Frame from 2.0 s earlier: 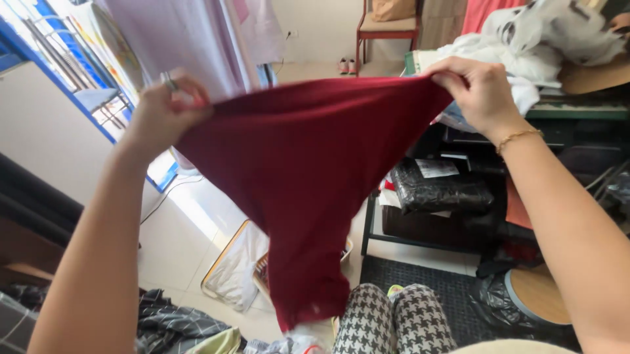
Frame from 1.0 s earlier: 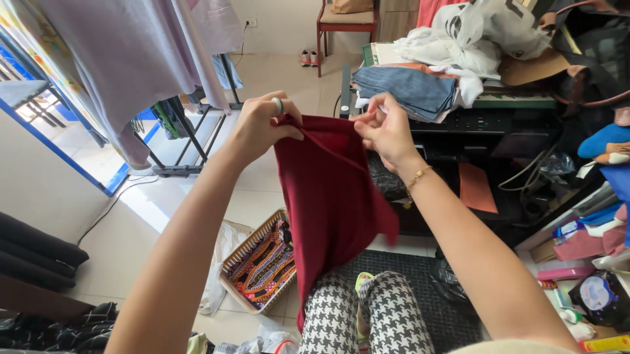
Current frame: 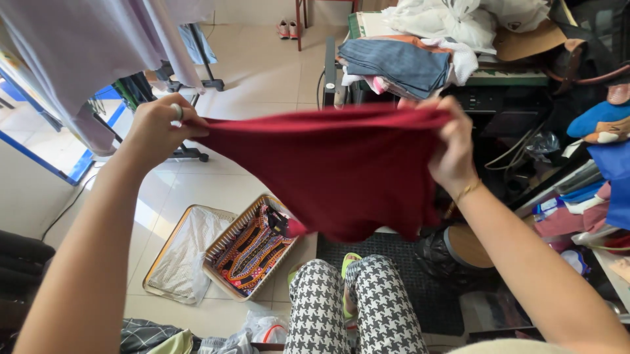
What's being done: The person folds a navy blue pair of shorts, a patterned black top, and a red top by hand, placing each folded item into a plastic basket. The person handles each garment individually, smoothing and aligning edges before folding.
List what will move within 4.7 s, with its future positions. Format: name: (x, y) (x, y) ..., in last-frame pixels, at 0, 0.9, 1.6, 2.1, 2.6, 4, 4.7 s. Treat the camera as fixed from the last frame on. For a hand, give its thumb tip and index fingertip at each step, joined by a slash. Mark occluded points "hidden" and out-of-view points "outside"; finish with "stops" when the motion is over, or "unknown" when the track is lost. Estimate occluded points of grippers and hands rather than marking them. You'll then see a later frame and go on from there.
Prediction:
dark red top: (335, 167) (355, 150) (335, 166) (340, 190) (330, 175) (348, 225) (388, 206)
left hand: (204, 133)/(204, 123) (228, 85)/(227, 79) (221, 110)/(224, 96) (228, 160)/(226, 155) (235, 144)/(219, 140) (358, 177)/(338, 162) (303, 274)/(299, 260)
right hand: (447, 117)/(424, 118) (504, 88)/(508, 79) (468, 126)/(476, 117) (457, 125)/(454, 119) (447, 129)/(449, 120) (354, 190)/(352, 173) (417, 147)/(415, 142)

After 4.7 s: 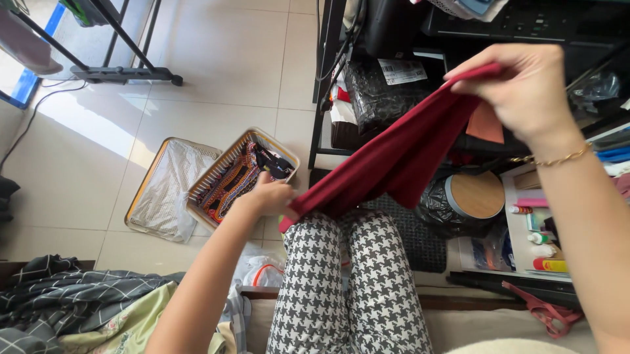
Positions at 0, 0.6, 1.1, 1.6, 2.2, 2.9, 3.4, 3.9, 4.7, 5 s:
dark red top: (399, 157) (449, 155) (449, 184) (353, 211) (362, 275) (362, 259) (359, 251) (360, 196) (360, 260) (355, 262)
left hand: (294, 222)/(290, 207) (368, 212)/(369, 191) (284, 158)/(284, 158) (198, 273)/(225, 251) outside/(219, 345) (178, 275)/(185, 263) (204, 242)/(217, 236) (157, 184)/(169, 188) (201, 300)/(205, 294) (248, 261)/(239, 245)
right hand: (454, 87)/(454, 80) (516, 95)/(524, 78) (625, 109)/outside (569, 248)/(553, 237) (554, 339)/(543, 328) (561, 275)/(554, 275) (521, 264)/(502, 256) (611, 239)/(602, 243) (527, 276)/(508, 271) (498, 257)/(476, 260)

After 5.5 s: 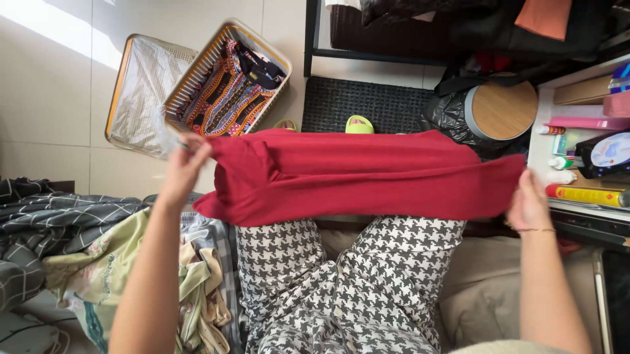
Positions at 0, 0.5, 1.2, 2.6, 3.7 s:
dark red top: (354, 177) (356, 176) (338, 167) (343, 173) (347, 206)
left hand: (210, 150)/(206, 150) (209, 151)/(204, 143) (247, 143)/(235, 132) (154, 234)/(174, 188) (256, 143)/(255, 146)
right hand: (529, 171)/(512, 163) (521, 163)/(514, 163) (416, 161)/(418, 158) (540, 222)/(506, 180) (431, 127)/(416, 151)

